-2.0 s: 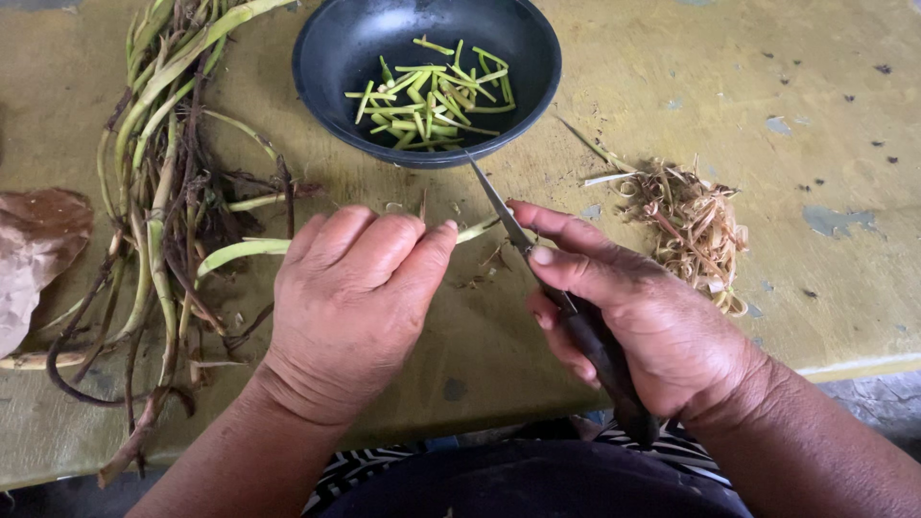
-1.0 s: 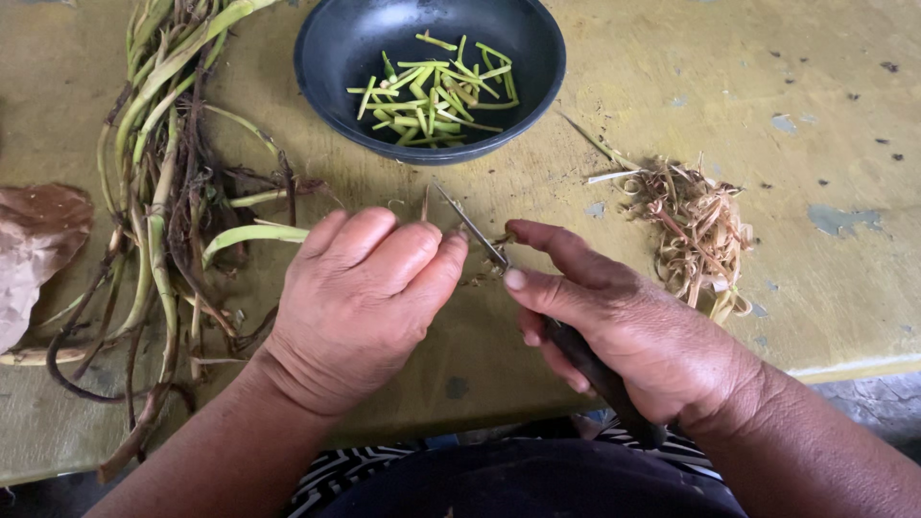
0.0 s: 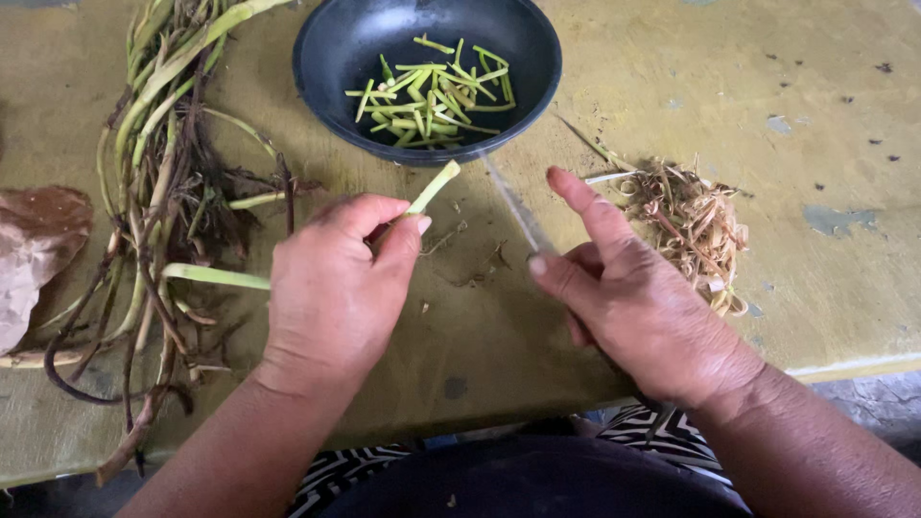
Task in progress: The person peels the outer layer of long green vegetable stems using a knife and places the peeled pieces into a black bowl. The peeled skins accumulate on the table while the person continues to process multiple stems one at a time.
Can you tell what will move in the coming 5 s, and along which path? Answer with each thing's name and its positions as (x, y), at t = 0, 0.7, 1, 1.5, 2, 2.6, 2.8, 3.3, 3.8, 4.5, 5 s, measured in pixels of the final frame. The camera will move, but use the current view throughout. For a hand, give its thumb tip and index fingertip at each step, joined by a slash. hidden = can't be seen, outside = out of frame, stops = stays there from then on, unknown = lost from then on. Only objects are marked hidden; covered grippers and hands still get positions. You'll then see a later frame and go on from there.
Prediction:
kitchen knife with dark handle: (544, 252) (561, 235) (604, 232) (578, 264) (576, 249) (568, 243) (566, 241) (552, 234) (539, 234) (534, 225) (532, 218)
long green stem: (419, 204) (449, 224) (468, 259) (306, 280) (310, 305) (319, 330) (321, 331) (314, 343) (450, 212) (471, 204) (487, 204)
left hand: (417, 218)/(405, 208) (441, 244)/(443, 242) (459, 269)/(455, 251) (462, 269)/(456, 260) (475, 287)/(474, 263) (492, 274)/(475, 278) (493, 274)/(477, 280) (479, 246)/(473, 239) (438, 229)/(446, 220) (453, 227)/(460, 215) (465, 239)/(465, 227)
right hand: (543, 273)/(564, 192) (542, 242)/(533, 213) (556, 244)/(563, 260) (543, 217)/(525, 250) (533, 240)/(528, 267) (526, 250)/(524, 276) (527, 251)/(523, 273) (520, 245)/(514, 266) (508, 243)/(497, 260) (505, 224)/(485, 240) (493, 224)/(488, 239)

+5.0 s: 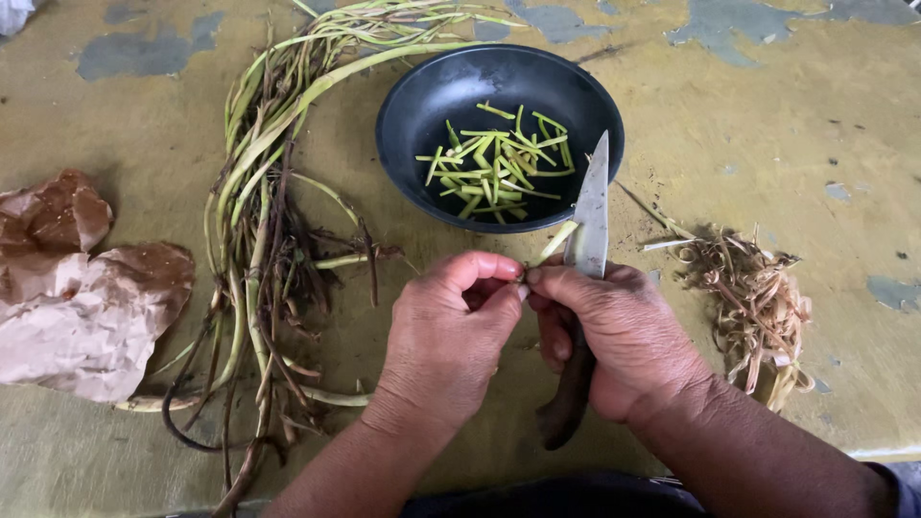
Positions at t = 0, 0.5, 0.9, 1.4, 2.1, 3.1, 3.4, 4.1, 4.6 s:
kitchen knife with dark handle: (584, 273) (581, 268) (578, 264) (572, 260) (534, 296) (571, 295) (576, 305) (580, 285) (611, 260)
long green stem: (538, 259) (540, 257) (528, 247) (479, 234) (518, 261) (481, 269) (494, 269) (521, 294) (513, 291)
left hand: (517, 294)/(516, 280) (526, 278)/(528, 277) (514, 267)/(519, 282) (468, 253)/(478, 260) (487, 291)/(490, 286) (466, 282)/(471, 280) (481, 284)/(487, 280) (510, 297)/(510, 311) (498, 294)/(501, 306)
right hand: (544, 278)/(539, 293) (543, 278)/(544, 295) (542, 272)/(535, 271) (547, 271)/(543, 308) (513, 314)/(533, 333) (541, 307)/(530, 307) (558, 316)/(559, 298) (539, 307)/(543, 292) (575, 274)/(551, 271)

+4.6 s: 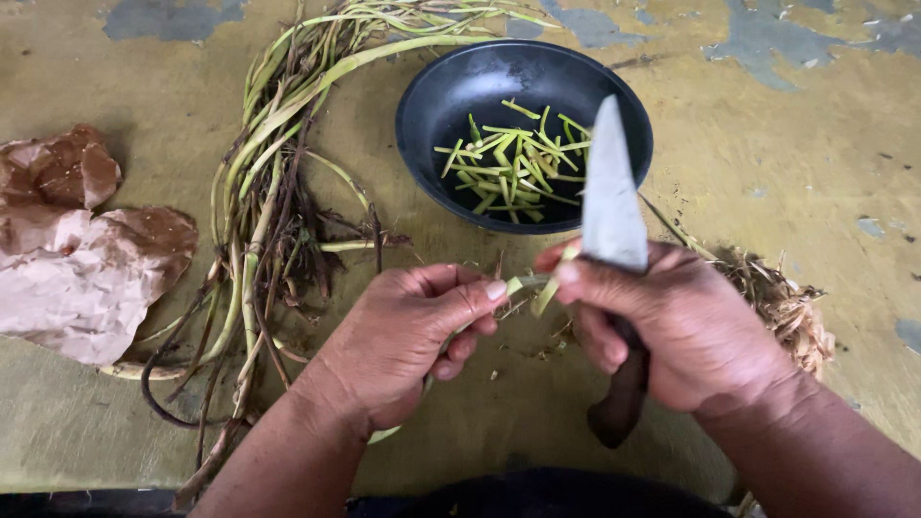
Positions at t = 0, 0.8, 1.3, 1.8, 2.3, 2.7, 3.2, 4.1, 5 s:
kitchen knife with dark handle: (616, 266) (635, 208) (607, 171) (579, 223) (585, 249) (586, 250) (575, 254) (616, 270) (556, 283)
long green stem: (511, 288) (478, 275) (465, 280) (506, 238) (520, 258) (527, 251) (516, 239) (472, 299) (495, 289)
short peeled stem piece: (553, 283) (562, 215) (543, 176) hidden hidden hidden hidden hidden hidden
left hand: (495, 290)/(498, 303) (470, 276)/(472, 292) (484, 244)/(488, 251) (494, 244)/(500, 252) (516, 273)/(515, 254) (508, 258)/(504, 236) (522, 254)/(508, 230) (386, 206)/(407, 214) (467, 220)/(486, 227)
right hand: (577, 277)/(553, 271) (596, 208)/(579, 205) (568, 158)/(557, 157) (541, 219)/(541, 248) (552, 244)/(551, 273) (559, 237)/(554, 255) (546, 239)/(534, 261) (589, 247)/(578, 261) (510, 305)/(510, 315)

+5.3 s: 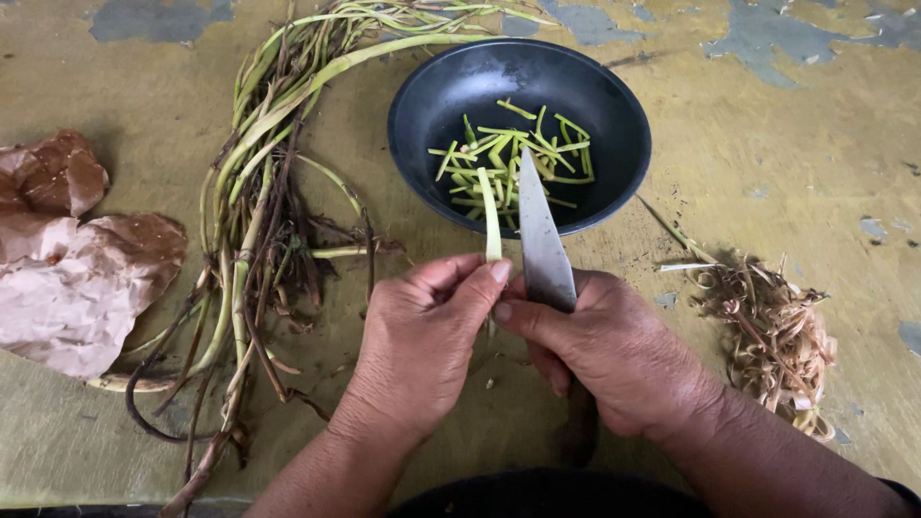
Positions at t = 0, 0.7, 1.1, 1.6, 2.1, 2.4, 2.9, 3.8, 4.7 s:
kitchen knife with dark handle: (553, 298) (562, 292) (570, 296) (557, 304) (552, 307) (551, 309) (546, 312) (576, 290) (578, 279)
long green stem: (494, 259) (497, 259) (495, 265) (507, 283) (508, 286) (507, 288) (506, 295) stops
left hand: (500, 271)/(510, 271) (499, 279)/(508, 277) (495, 285)/(501, 290) (497, 301)/(508, 310) (496, 302)/(500, 292) (494, 305)/(498, 304) (494, 311)/(490, 337) (493, 299)/(508, 325) (497, 304)/(507, 331)
right hand: (503, 309)/(512, 331) (536, 313)/(501, 310) (539, 317)/(507, 316) (537, 319)/(529, 308) (537, 319)/(520, 309) (536, 321)/(517, 311) (527, 321)/(516, 312) (528, 307)/(523, 293) (537, 283)/(521, 271)

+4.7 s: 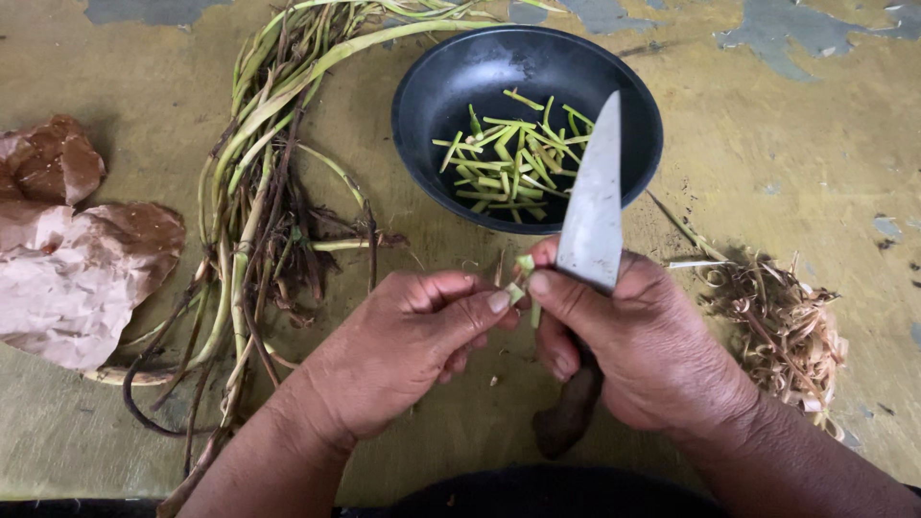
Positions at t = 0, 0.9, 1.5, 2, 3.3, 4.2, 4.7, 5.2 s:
kitchen knife with dark handle: (586, 278) (661, 233) (612, 201) (571, 257) (576, 278) (583, 282) (598, 274) (555, 299)
long green stem: (512, 294) (490, 288) (484, 285) (507, 289) (510, 263) (492, 296) stops
short peeled stem piece: (532, 291) (608, 224) (549, 180) hidden (554, 190) stops
left hand: (502, 302)/(512, 329) (480, 298)/(492, 321) (480, 295)/(488, 308) (492, 302)/(503, 306) (511, 289)/(498, 251) (447, 253)/(464, 274) (425, 243)/(445, 265) (443, 239)/(460, 263)
right hand: (543, 281)/(527, 268) (632, 209)/(615, 208) (579, 191)/(576, 167) (536, 259)/(507, 273) (545, 255)/(534, 278) (559, 262)/(549, 284) (570, 241)/(565, 282) (506, 328)/(509, 320)

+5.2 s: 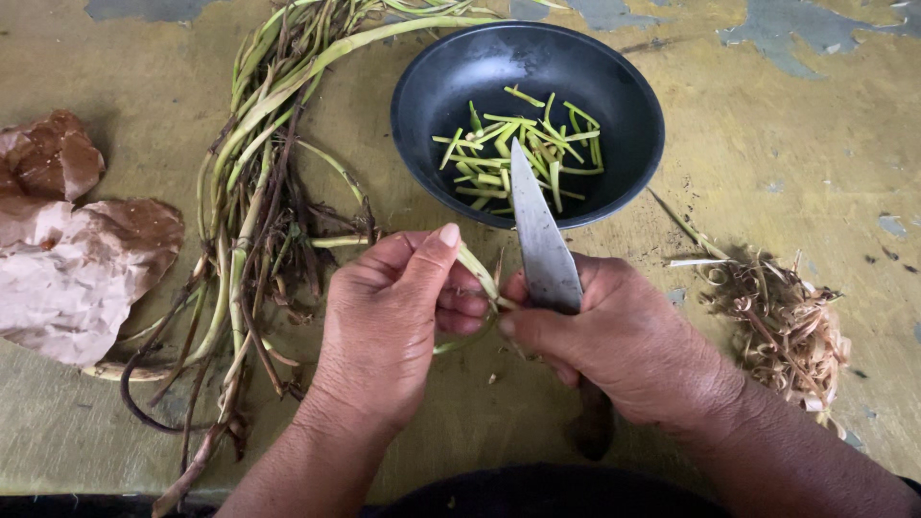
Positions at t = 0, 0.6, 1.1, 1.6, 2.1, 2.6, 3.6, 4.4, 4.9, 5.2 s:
kitchen knife with dark handle: (555, 295) (561, 294) (575, 284) (579, 282) (593, 279) (532, 235) (534, 287) (538, 278) (526, 255) (557, 234)
long green stem: (489, 289) (491, 290) (512, 274) (517, 269) (493, 264) (470, 265) (501, 254) (496, 289) (499, 282) (486, 276)
left hand: (443, 235)/(461, 259) (449, 234)/(463, 262) (455, 256)/(469, 247) (481, 270)/(482, 270) (490, 290)/(507, 275) (461, 283)/(483, 255) (477, 315)/(506, 264) (479, 317)/(509, 266) (491, 304)/(505, 270) (481, 290)/(502, 264)
right hand: (507, 324)/(510, 316) (512, 320)/(511, 289) (529, 289)/(526, 280) (538, 281)/(529, 291) (561, 265)/(553, 262) (548, 243)/(525, 230) (518, 317)/(542, 212) (522, 300)/(524, 234) (538, 283)/(520, 245) (560, 252)/(544, 219)

